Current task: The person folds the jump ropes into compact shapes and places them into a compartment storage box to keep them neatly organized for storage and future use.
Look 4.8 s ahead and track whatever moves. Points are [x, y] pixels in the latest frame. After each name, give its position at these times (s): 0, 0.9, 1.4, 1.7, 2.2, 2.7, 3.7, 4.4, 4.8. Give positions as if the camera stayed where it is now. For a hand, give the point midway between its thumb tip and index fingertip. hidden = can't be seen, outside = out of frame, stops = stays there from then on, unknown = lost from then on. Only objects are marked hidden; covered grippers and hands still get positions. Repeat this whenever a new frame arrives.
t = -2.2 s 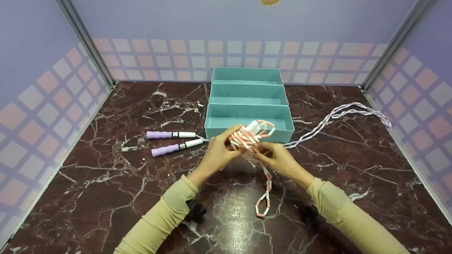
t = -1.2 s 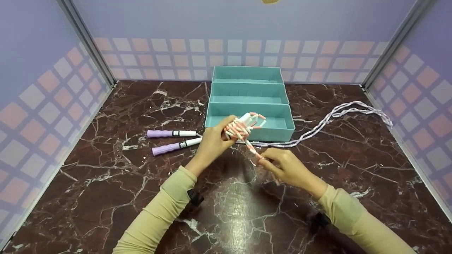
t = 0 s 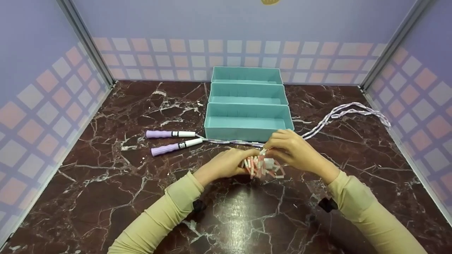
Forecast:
pink and white beaded jump rope: [255, 166] [257, 163] [256, 159] [252, 153] [247, 144] stops
left hand: [254, 161] [254, 156] [254, 152] [251, 148] [243, 141] [240, 138] [244, 140] [243, 138] [241, 137]
right hand: [263, 150] [261, 142] [258, 146] [259, 146] [259, 147] [264, 147] [262, 141] [265, 134] [264, 133]

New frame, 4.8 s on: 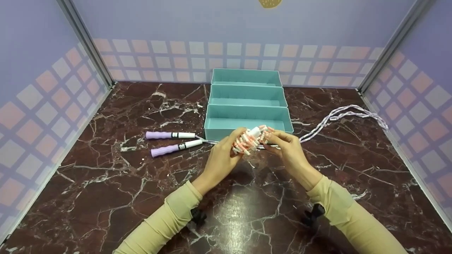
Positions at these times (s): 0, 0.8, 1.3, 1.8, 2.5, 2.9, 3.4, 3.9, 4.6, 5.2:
pink and white beaded jump rope: [246, 143] [248, 144] [248, 145] [249, 145] [250, 147] [251, 142] [254, 139] [253, 140] [252, 133] [254, 134]
left hand: [242, 138] [246, 140] [244, 141] [248, 142] [249, 142] [249, 138] [253, 136] [251, 137] [251, 130] [253, 130]
right hand: [264, 134] [271, 133] [265, 132] [265, 131] [267, 134] [268, 127] [275, 123] [275, 121] [273, 120] [278, 117]

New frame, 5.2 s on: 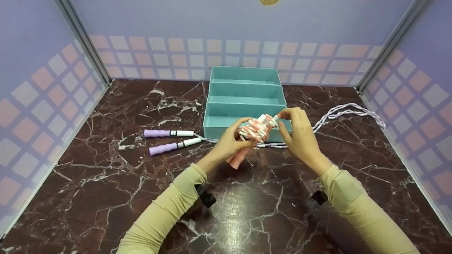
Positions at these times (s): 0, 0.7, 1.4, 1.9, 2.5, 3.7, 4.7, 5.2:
pink and white beaded jump rope: [254, 132] [247, 115] [244, 106] [246, 102] [247, 107] [247, 118] stops
left hand: [252, 128] [247, 113] [241, 102] [244, 98] [243, 102] [244, 113] [247, 102] [241, 103]
right hand: [278, 116] [285, 117] [277, 126] [276, 129] [273, 132] stops

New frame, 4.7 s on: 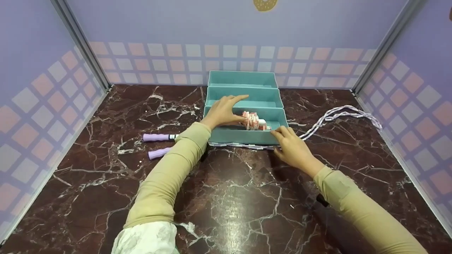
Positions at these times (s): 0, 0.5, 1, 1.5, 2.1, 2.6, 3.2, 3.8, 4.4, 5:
purple and white jump rope: [212, 145] [212, 145] [212, 145] [212, 145] [212, 145] [212, 145] [212, 145] [198, 141] stops
left hand: [245, 105] [238, 107] [219, 102] [205, 102] [190, 116] [183, 124] [176, 131] [179, 138] [179, 141] [177, 144]

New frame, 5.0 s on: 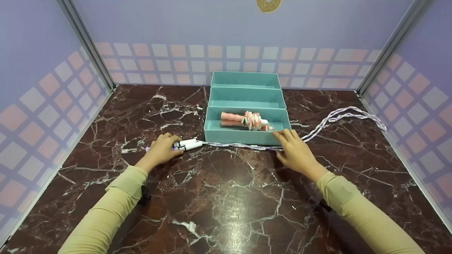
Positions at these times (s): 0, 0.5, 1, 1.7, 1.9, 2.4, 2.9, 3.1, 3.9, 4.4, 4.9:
purple and white jump rope: [198, 143] [197, 142] [197, 143] [197, 144] [196, 141] [201, 142] [209, 142] [214, 139] [233, 130] [229, 129] [227, 137]
left hand: [180, 143] [181, 145] [180, 148] [181, 148] [182, 146] [189, 149] [199, 152] [205, 149] [225, 139] [223, 139] [220, 147]
right hand: [273, 139] [273, 139] [273, 139] [273, 138] [273, 139] [272, 138] [267, 132] [259, 133] [245, 141] [254, 144] [268, 134]

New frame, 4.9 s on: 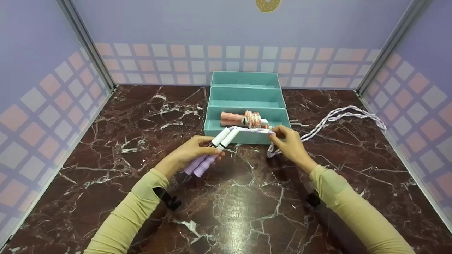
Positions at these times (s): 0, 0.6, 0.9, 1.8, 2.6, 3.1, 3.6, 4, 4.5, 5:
purple and white jump rope: [227, 137] [227, 140] [228, 139] [232, 142] [228, 132] [224, 122] [234, 126] [244, 133] [249, 143] [251, 147]
left hand: [220, 147] [221, 150] [221, 149] [223, 153] [223, 143] [222, 133] [231, 137] [239, 144] [244, 154] [252, 157]
right hand: [268, 133] [275, 127] [277, 125] [282, 117] [282, 122] [273, 137] [264, 146] [256, 150] [252, 151] [249, 150]

